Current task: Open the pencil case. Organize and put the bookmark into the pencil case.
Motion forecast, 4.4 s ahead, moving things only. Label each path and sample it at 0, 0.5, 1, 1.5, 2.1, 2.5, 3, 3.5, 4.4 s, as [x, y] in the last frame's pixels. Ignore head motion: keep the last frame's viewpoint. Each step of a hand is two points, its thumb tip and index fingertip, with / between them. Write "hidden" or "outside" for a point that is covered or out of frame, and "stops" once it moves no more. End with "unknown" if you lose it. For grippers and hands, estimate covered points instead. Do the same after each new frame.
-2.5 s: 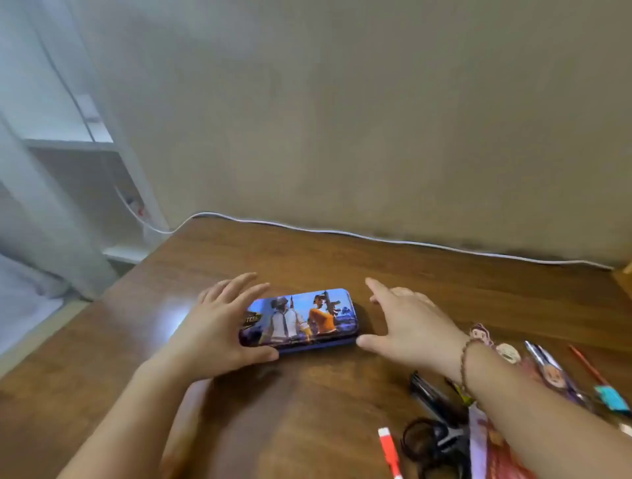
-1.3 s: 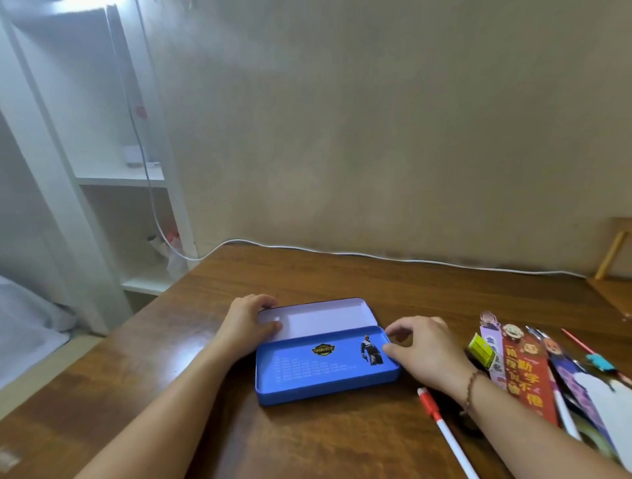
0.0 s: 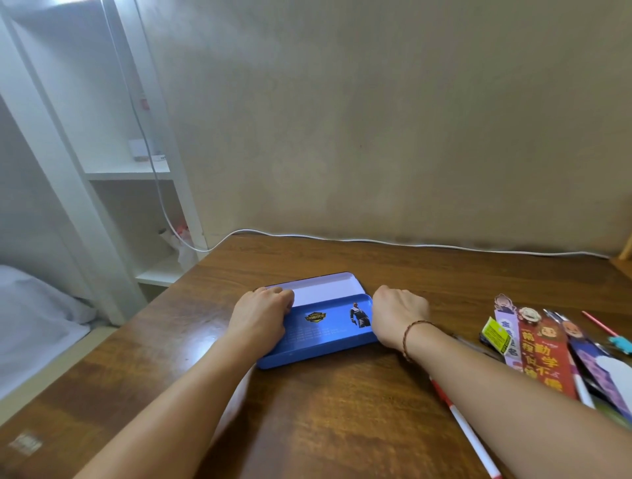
blue pencil case tray: [321, 330] [319, 325] [333, 389] [340, 380] [328, 381] stops
teal bookmark with white back: [618, 380] [618, 380] [618, 380] [618, 380] outside outside [508, 342] [492, 350] [544, 443]
bright red bookmark: [555, 360] [555, 360] [555, 360] [555, 360] [555, 360] [555, 360] [555, 360] [602, 381] [489, 356]
left hand: [280, 307]/[287, 307] [276, 301]/[285, 303] [283, 368]/[289, 368] [314, 367]/[308, 362] outside/[628, 457] outside/[627, 403] [483, 335]/[491, 313] [475, 336]/[494, 331] [493, 325]/[525, 337]
right hand: [373, 318]/[382, 301] [368, 308]/[374, 294] [400, 349]/[386, 316] [517, 335]/[539, 342] [616, 412]/outside [629, 353]/outside [562, 409]/[573, 374] [593, 421]/[558, 392] outside

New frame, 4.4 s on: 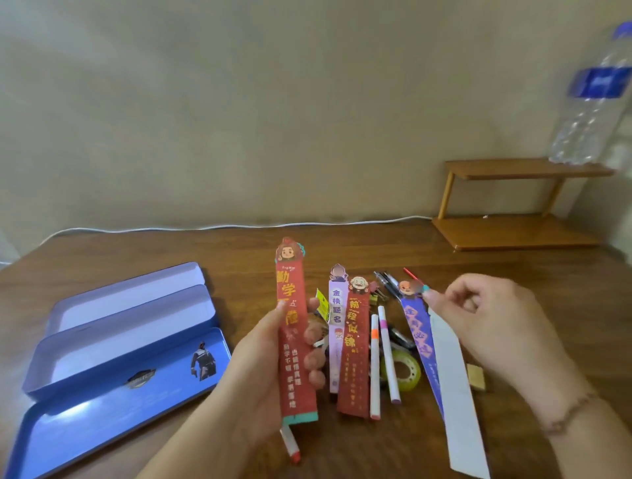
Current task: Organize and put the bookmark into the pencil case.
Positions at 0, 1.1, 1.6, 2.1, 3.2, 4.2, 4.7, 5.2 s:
bright red bookmark: [294, 331] [344, 347] hidden hidden hidden hidden hidden hidden
orange bookmark with white back: [456, 385] [381, 333] [365, 363] [313, 327] [343, 310] hidden hidden hidden
indigo bookmark: [421, 336] [421, 336] [421, 336] [421, 336] [363, 300] [275, 291] [277, 295] [312, 359]
dark red bookmark: [355, 348] [355, 348] [355, 348] [355, 348] [355, 348] [355, 348] [359, 294] [309, 299]
left hand: [299, 298]/[330, 304] [343, 327]/[393, 353] unknown
right hand: [419, 286]/[448, 315] [387, 296]/[390, 271] [405, 291]/[407, 246] [424, 286]/[438, 305] [369, 309]/[368, 325] [330, 369]/[347, 318] [379, 303]/[366, 286] [316, 372]/[317, 329]

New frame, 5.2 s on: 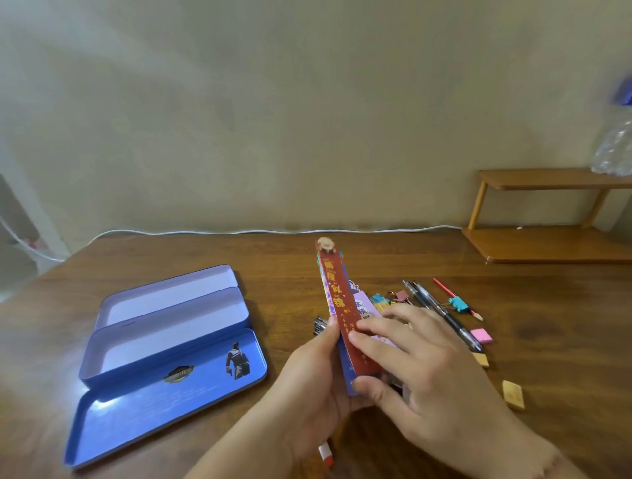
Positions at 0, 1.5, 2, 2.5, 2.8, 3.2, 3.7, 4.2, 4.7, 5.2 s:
dark red bookmark: [344, 306] [354, 305] [313, 294] hidden hidden hidden hidden hidden hidden hidden
lilac bookmark: [365, 306] [365, 306] [382, 323] [361, 309] [436, 338] [440, 307] [397, 250] [157, 318] [146, 333] [147, 331]
left hand: [338, 314]/[380, 324] [339, 304]/[370, 344] [303, 293]/[346, 309] [358, 315]/[396, 329] [392, 339]/[415, 375] [390, 333]/[395, 363] [348, 311]/[356, 292] [70, 322]/[85, 304] [116, 348]/[125, 317] [115, 344]/[123, 312]
right hand: [351, 378]/[350, 336] [453, 282]/[453, 280] [377, 345]/[404, 342] [346, 357]/[355, 343] [456, 288]/[488, 238] [463, 308]/[513, 256] [336, 315]/[355, 280] [192, 303]/[180, 299] [177, 323]/[176, 323] [178, 320]/[186, 314]

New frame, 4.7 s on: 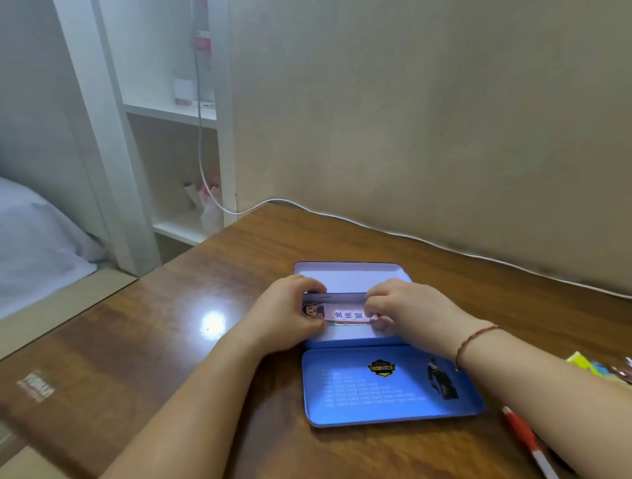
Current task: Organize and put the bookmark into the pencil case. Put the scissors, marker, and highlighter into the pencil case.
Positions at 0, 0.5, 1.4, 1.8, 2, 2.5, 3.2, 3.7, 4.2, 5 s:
lilac bookmark: [348, 314] [349, 312] [375, 325] [407, 339] stops
black-handled scissors: [583, 431] [583, 431] [583, 431] [583, 431] [583, 431] outside [506, 370] [350, 340] [371, 355] [371, 355]
white marker with red cap: [531, 444] [531, 444] [531, 444] [531, 444] [531, 444] [531, 444] [531, 444] [531, 444] [531, 444] [566, 418]
left hand: [319, 318]/[325, 291] [318, 314]/[324, 286] [330, 331]/[336, 308] [353, 303]/[351, 288] [549, 439]/[529, 396] outside/[623, 435] [361, 289]/[361, 275] [358, 287]/[363, 295] [378, 380]/[382, 316] [346, 306]/[364, 302]
right hand: [373, 314]/[368, 313] [377, 312]/[375, 307] [419, 324]/[414, 318] [576, 347]/[574, 344] outside outside [555, 400]/[536, 374] [384, 331]/[364, 328] outside [563, 436]/[559, 416]

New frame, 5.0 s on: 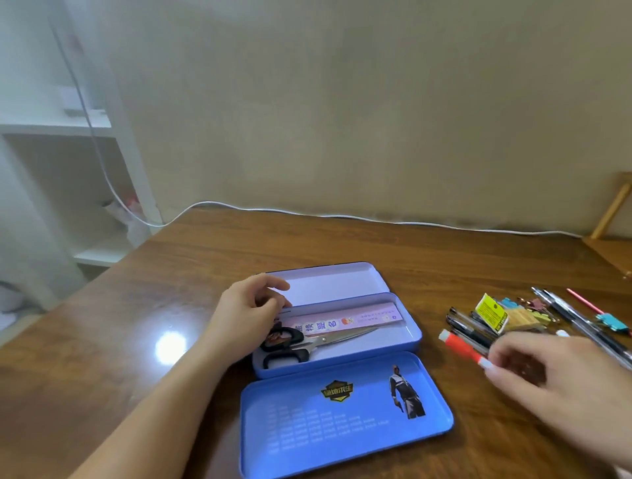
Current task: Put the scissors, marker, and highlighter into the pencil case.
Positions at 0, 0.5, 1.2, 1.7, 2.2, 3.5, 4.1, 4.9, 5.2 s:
white marker with red cap: [479, 358] [312, 317] [312, 315] [309, 316] [376, 326] stops
white highlighter with pink band: [604, 375] [604, 375] [604, 375] [604, 375] [604, 375] [342, 313] [322, 320] [335, 316] [313, 320]
left hand: [273, 299]/[289, 291] [296, 296]/[298, 305] [291, 311]/[294, 307] [278, 314]/[292, 303] [285, 315]/[297, 307] [303, 306]/[314, 300] [311, 323]/[309, 324] [338, 321]/[338, 318] [531, 410]/[518, 409]
right hand: [472, 376]/[467, 358] [329, 310]/[332, 318] [336, 299]/[349, 303] [344, 298]/[337, 302] outside/[626, 278] [396, 305]/[392, 304] [333, 309]/[339, 308] [626, 412]/[579, 383] [601, 440]/[581, 428]

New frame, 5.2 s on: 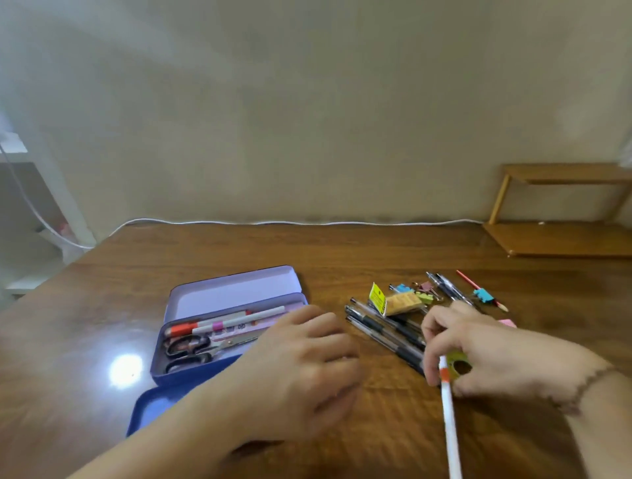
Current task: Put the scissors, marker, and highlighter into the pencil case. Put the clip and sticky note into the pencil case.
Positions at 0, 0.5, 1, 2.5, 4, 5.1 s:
white highlighter with orange band: [449, 417] [381, 324] [275, 322] [272, 323] hidden hidden
pink binder clip: [426, 286] [426, 286] [426, 286] [426, 286] [301, 291] [293, 310]
left hand: [359, 376]/[357, 377] [361, 321]/[376, 314] [294, 344]/[299, 325] [261, 326]/[256, 317] [268, 360]/[281, 309] [270, 355]/[279, 316]
right hand: [438, 394]/[418, 386] [380, 322]/[377, 293] [310, 348]/[305, 310] [475, 303]/[464, 298] [301, 290]/[298, 289] [282, 297]/[291, 294]

